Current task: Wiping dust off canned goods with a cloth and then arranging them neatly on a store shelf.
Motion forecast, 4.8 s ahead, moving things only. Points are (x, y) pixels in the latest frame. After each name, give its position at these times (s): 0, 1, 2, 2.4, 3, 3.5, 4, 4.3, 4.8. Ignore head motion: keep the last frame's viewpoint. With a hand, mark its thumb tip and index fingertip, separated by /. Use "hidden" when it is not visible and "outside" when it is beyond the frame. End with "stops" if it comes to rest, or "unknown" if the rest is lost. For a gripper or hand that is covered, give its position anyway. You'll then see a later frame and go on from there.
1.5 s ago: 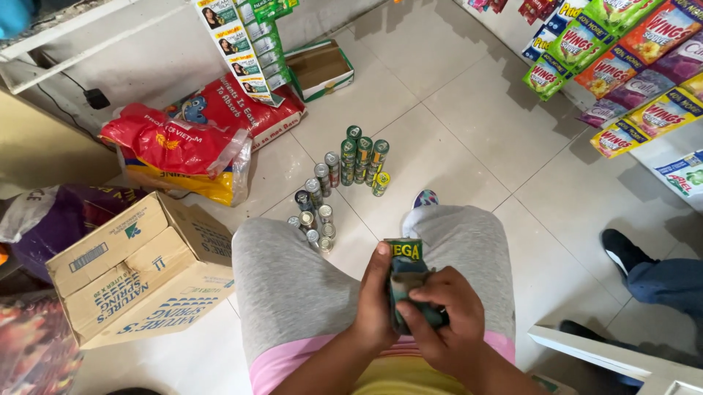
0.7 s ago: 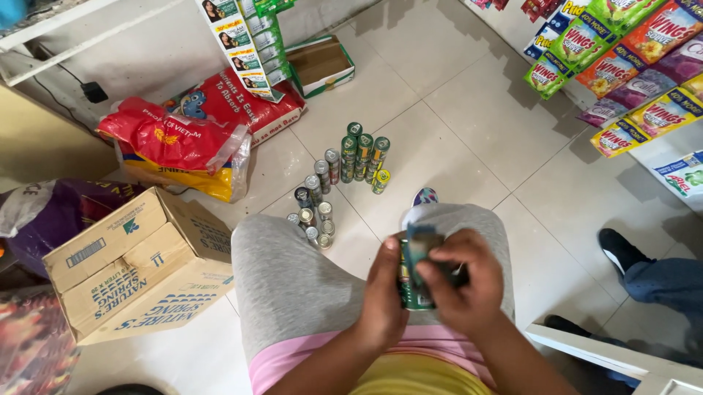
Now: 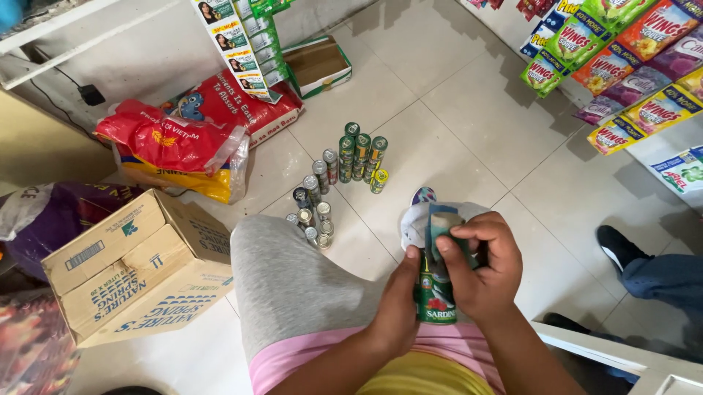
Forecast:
green Mega sardines can: (436, 291) (414, 272) (413, 270) (428, 284) (433, 295) (430, 286) (421, 270) (431, 286) (375, 236)
dark teal wiping cloth: (448, 234) (461, 240) (430, 281) (439, 266) (450, 264) (448, 265) (433, 279) (452, 255) (418, 227)
left hand: (407, 247)/(443, 241) (384, 234)/(423, 245) (403, 242)/(417, 241) (409, 247)/(429, 245) (415, 251)/(444, 248) (415, 248)/(440, 245) (398, 240)/(424, 240) (425, 251)/(444, 250) (360, 217)/(375, 206)
right hand: (442, 242)/(460, 234) (470, 237)/(484, 232) (427, 283)/(441, 276) (442, 269)/(457, 264) (453, 269)/(466, 263) (447, 267)/(463, 261) (432, 281)/(447, 273) (450, 257)/(466, 244) (426, 203)/(412, 204)

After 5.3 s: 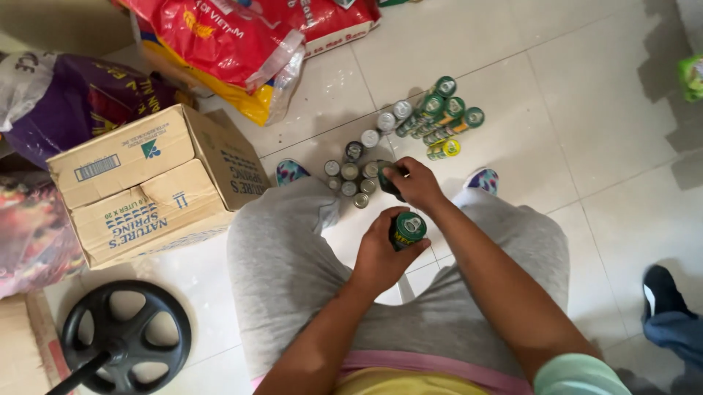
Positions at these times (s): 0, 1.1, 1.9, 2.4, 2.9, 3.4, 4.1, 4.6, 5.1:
green Mega sardines can: (408, 230) (405, 212) (477, 62) outside hidden hidden hidden hidden hidden
left hand: (428, 243)/(404, 210) (428, 223)/(406, 199) (481, 92)/(474, 49) outside unknown
right hand: (384, 170)/(392, 169) (392, 157)/(397, 139) (451, 131)/(453, 129) outside outside unknown

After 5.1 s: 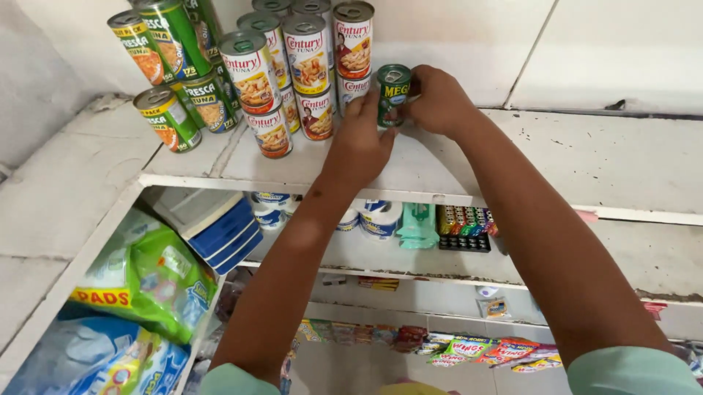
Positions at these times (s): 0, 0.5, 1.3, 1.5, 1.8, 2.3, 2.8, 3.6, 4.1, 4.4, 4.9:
left hand: (393, 132)/(375, 90) (394, 140)/(375, 98) (391, 139)/(378, 117) (394, 139)/(380, 115) (396, 140)/(381, 112) (395, 141)/(378, 112) (399, 139)/(383, 111) (299, 272)/(286, 252) outside outside unknown
right hand: (398, 116)/(407, 86) (390, 119)/(401, 96) (400, 124)/(404, 102) (402, 122)/(407, 104) (400, 124)/(410, 104) (400, 124)/(407, 108) (407, 124)/(414, 108) (323, 259)/(306, 240) outside outside unknown

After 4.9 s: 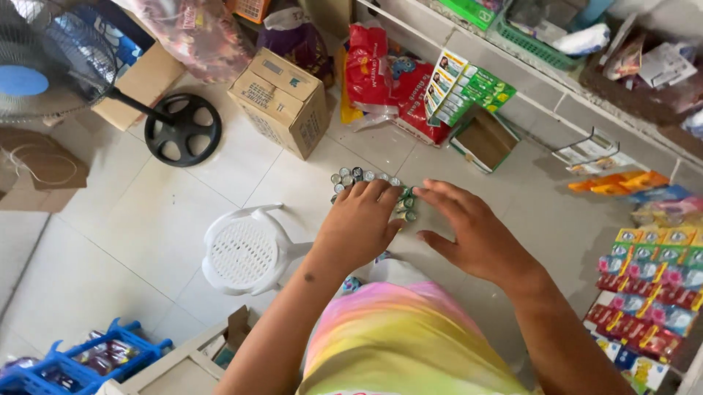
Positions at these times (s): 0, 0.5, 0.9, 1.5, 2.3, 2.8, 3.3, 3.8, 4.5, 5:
dark teal wiping cloth: (388, 223) (388, 223) (388, 223) (388, 223) (388, 223) (388, 223) (358, 210) (369, 231) (383, 241) (386, 239)
yellow-lidded Mega can: (408, 212) (408, 212) (408, 212) (408, 212) (408, 212) (408, 212) (408, 212) (408, 212) (406, 230) (402, 230)
left hand: (398, 224)/(397, 188) (359, 140)/(356, 113) (358, 118)/(368, 99) (380, 149)/(388, 136) (359, 202)/(364, 199) (347, 214)/(351, 210) (351, 216)/(353, 215) (368, 229)/(369, 224) (398, 239)/(400, 229) (393, 234)/(396, 231)
right hand: (421, 236)/(417, 190) (384, 149)/(377, 113) (385, 131)/(397, 98) (399, 163)/(413, 149) (364, 202)/(371, 198) (352, 213)/(357, 212) (349, 216)/(352, 212) (374, 227)/(374, 229) (396, 238)/(409, 240) (395, 236)/(404, 238)

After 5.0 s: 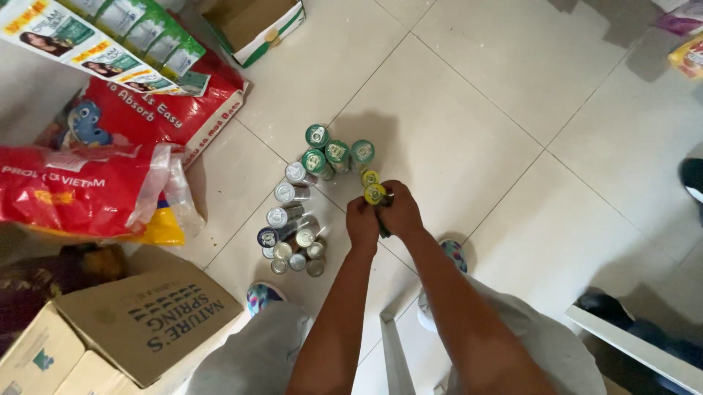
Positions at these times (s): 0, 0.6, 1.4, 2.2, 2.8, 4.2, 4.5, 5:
dark teal wiping cloth: (383, 223) outside hidden hidden hidden hidden hidden hidden
yellow-lidded Mega can: (375, 195) outside hidden hidden hidden hidden hidden hidden
left hand: (372, 204)/(366, 197) outside outside outside outside outside outside outside
right hand: (379, 203)/(384, 185) outside outside outside outside outside outside unknown

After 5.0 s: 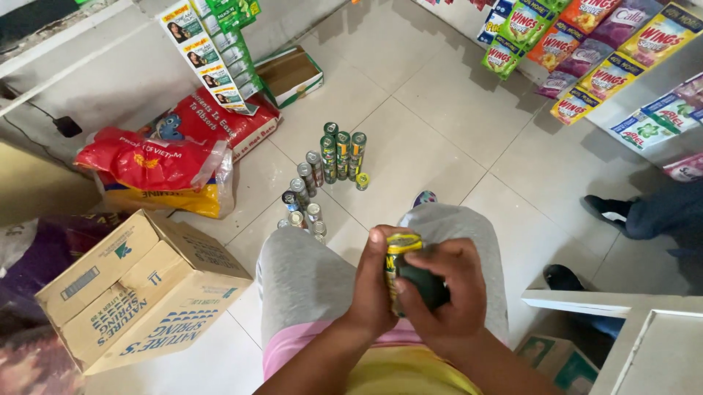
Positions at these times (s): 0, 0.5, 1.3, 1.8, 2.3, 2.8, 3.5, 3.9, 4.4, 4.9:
dark teal wiping cloth: (423, 281) (433, 273) (415, 303) (435, 276) (452, 255) (404, 305) (411, 305) (421, 289) (440, 275) (402, 328)
yellow-lidded Mega can: (401, 269) (412, 298) (395, 275) (423, 312) (428, 297) (389, 266) (396, 271) (406, 296) (422, 310) (393, 278)
left hand: (371, 232)/(406, 238) (379, 251)/(413, 257) (364, 238)/(396, 246) (402, 264)/(414, 262) (400, 271)/(422, 252) (348, 243)/(383, 232) (359, 242)/(412, 243) (377, 254)/(411, 260) (389, 256)/(431, 258) (354, 240)/(406, 249)
right hand: (400, 281)/(415, 258) (418, 265)/(422, 251) (395, 304)/(402, 289) (418, 277)/(450, 250) (442, 258)/(455, 233) (386, 319)/(392, 287) (393, 315)/(403, 289) (405, 288)/(419, 267) (417, 281)/(430, 255) (384, 344)/(394, 312)

